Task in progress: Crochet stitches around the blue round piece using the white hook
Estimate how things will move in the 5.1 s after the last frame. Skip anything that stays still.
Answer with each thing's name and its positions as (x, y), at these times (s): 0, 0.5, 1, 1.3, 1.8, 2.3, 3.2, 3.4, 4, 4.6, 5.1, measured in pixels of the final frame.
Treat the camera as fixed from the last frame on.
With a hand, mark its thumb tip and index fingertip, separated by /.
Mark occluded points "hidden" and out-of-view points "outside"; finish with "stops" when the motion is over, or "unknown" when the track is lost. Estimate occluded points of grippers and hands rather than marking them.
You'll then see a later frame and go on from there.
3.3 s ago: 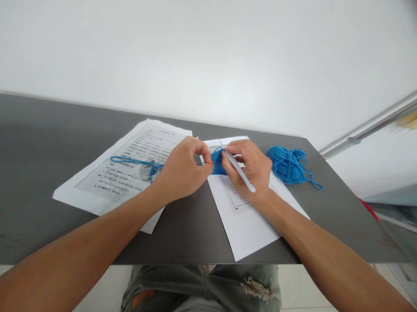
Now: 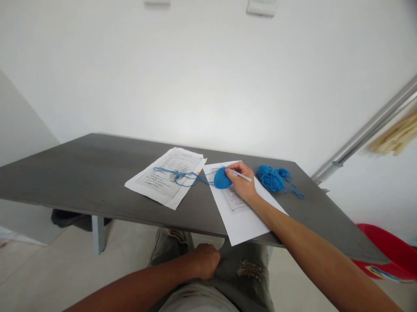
white crochet hook: (240, 175) (239, 173) (243, 158) (241, 167) (241, 163) (235, 162) (239, 161) (238, 162) (231, 164) (232, 168) (235, 169)
blue round crochet piece: (222, 179) (221, 176) (227, 162) (224, 169) (223, 168) (219, 167) (227, 166) (226, 167) (222, 170) (223, 175) (225, 175)
left hand: (221, 272)/(222, 263) (241, 214)/(244, 218) (228, 152)/(225, 149) (227, 162)/(225, 162) (225, 161)/(220, 161) (221, 157)/(218, 159) (227, 159)/(222, 160) (225, 159)/(221, 159) (211, 148)/(212, 148) (211, 156)/(213, 153) (209, 153)/(211, 151)
right hand: (225, 168)/(228, 170) (226, 168)/(228, 169) (229, 153)/(232, 152) (227, 162)/(228, 161) (227, 159)/(227, 157) (223, 160)/(224, 156) (228, 159)/(227, 156) (228, 159)/(226, 156) (223, 162)/(222, 159) (225, 163)/(225, 162) (228, 164)/(229, 162)

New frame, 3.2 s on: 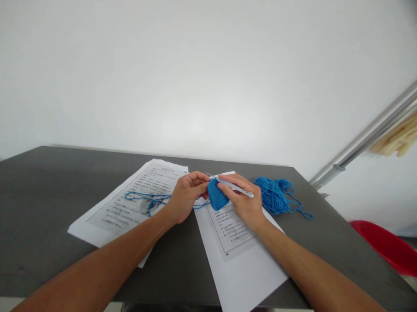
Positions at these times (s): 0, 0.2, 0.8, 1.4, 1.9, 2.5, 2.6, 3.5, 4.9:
white crochet hook: (233, 186) (231, 186) (222, 188) (225, 189) (228, 192) (239, 174) (236, 183) (229, 188) (243, 187)
blue round crochet piece: (218, 194) (216, 195) (211, 197) (214, 199) (216, 202) (221, 181) (219, 190) (208, 201) (229, 201)
left hand: (216, 185)/(210, 183) (214, 184)/(209, 183) (195, 167)/(197, 165) (196, 178)/(199, 171) (192, 176)/(196, 169) (197, 180)/(203, 174) (202, 184)/(207, 180) (212, 189)/(205, 190) (202, 182)/(196, 169)
right hand: (218, 183)/(217, 178) (217, 184)/(215, 178) (212, 187)/(210, 182) (214, 185)/(215, 181) (218, 187)/(219, 183) (223, 171)/(223, 165) (221, 180)/(221, 173) (221, 188)/(215, 182) (223, 185)/(222, 180)

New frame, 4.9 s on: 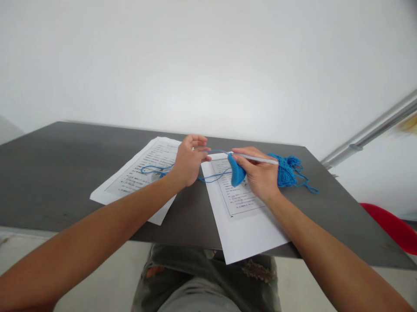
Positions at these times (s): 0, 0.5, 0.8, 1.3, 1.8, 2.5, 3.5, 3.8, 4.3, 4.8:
white crochet hook: (251, 158) (244, 162) (244, 162) (238, 164) (234, 158) (243, 154) (244, 156) (244, 158) (234, 183) (231, 182)
blue round crochet piece: (237, 171) (227, 174) (227, 170) (218, 171) (217, 172) (217, 175) (217, 174) (217, 173) (215, 167) (213, 163)
left hand: (210, 154)/(205, 141) (200, 153)/(210, 149) (199, 162)/(214, 165) (223, 162)/(223, 158) (223, 165)/(219, 157) (221, 163)/(217, 157) (219, 162)/(216, 157) (218, 162)/(216, 156) (213, 160)/(215, 154) (209, 160)/(214, 155)
right hand: (231, 156)/(231, 151) (224, 160)/(223, 155) (227, 159)/(223, 151) (222, 163)/(219, 153) (221, 161)/(219, 155) (236, 152)/(232, 154) (233, 160)/(228, 150) (231, 162)/(223, 151) (224, 176)/(216, 166) (220, 171)/(213, 171)

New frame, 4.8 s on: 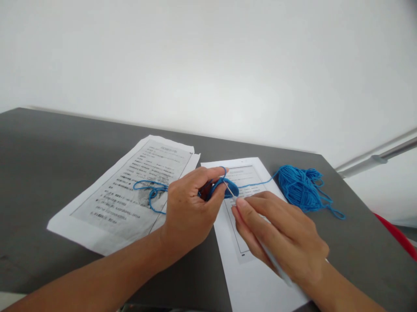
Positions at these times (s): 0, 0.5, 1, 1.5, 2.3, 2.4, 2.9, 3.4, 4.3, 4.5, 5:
white crochet hook: (259, 236) (269, 211) (272, 213) (268, 216) (249, 230) (253, 225) (266, 215) (256, 219) (291, 199) (291, 195) (304, 235)
blue round crochet piece: (225, 189) (228, 194) (228, 194) (225, 195) (215, 204) (215, 205) (210, 200) (205, 189) (216, 200) stops
left hand: (220, 183)/(227, 176) (235, 189)/(235, 168) (230, 185)/(227, 162) (227, 181)/(232, 168) (232, 173)/(224, 149) (232, 174)/(225, 148) (230, 180)/(221, 147) (215, 172)/(216, 145) (225, 192)/(235, 174) (227, 192)/(236, 172) (225, 191)/(235, 194)
right hand: (238, 207)/(229, 210) (242, 204)/(242, 190) (247, 202)/(243, 191) (246, 205)/(236, 191) (237, 217)/(224, 197) (239, 215)/(229, 196) (250, 207)/(237, 192) (260, 222)/(234, 200) (264, 196)/(252, 185) (266, 190)/(253, 181) (258, 217)/(244, 208)

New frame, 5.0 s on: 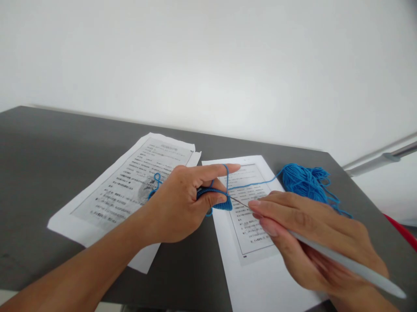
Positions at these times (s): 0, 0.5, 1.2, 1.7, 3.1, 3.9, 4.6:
white crochet hook: (313, 245) (301, 249) (289, 189) (314, 212) (289, 206) (277, 190) (276, 189)
blue round crochet piece: (216, 200) (215, 199) (214, 208) (213, 216) (221, 198) (221, 202) (220, 204)
left hand: (226, 193)/(236, 196) (226, 193)/(232, 192) (231, 196)/(238, 178) (232, 206)/(241, 191) (230, 188)/(234, 165) (242, 185)/(228, 154) (239, 186)/(217, 147)
right hand: (261, 221)/(246, 213) (255, 219)/(239, 213) (271, 183)/(260, 183) (274, 212)/(259, 203) (267, 204)/(258, 188) (271, 181)/(262, 173) (271, 180)/(259, 174)

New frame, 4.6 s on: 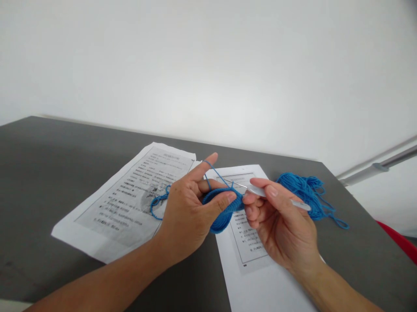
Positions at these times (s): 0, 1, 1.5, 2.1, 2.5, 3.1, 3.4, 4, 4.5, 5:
white crochet hook: (271, 195) (271, 214) (269, 211) (265, 209) (266, 208) (276, 220) (272, 229) (268, 205) (250, 233) (271, 218)
blue round crochet piece: (222, 211) (225, 218) (229, 222) (230, 226) (230, 225) (230, 226) (229, 223) (224, 219) (220, 223) (214, 221)
left hand: (238, 193)/(218, 157) (235, 194)/(198, 148) (233, 192)/(209, 154) (236, 205)/(212, 156) (243, 202)/(212, 156) (240, 202)/(211, 154) (239, 200)/(206, 153) (235, 197)/(205, 147) (239, 191)/(212, 145) (234, 192)/(215, 148)
right hand: (266, 187)/(256, 181) (252, 206)/(245, 190) (240, 207)/(246, 191) (238, 206)/(241, 192) (242, 205)/(245, 191) (246, 209)/(243, 195) (250, 215)/(241, 197) (262, 196)/(249, 188) (234, 227)/(244, 201) (248, 220)/(246, 198)

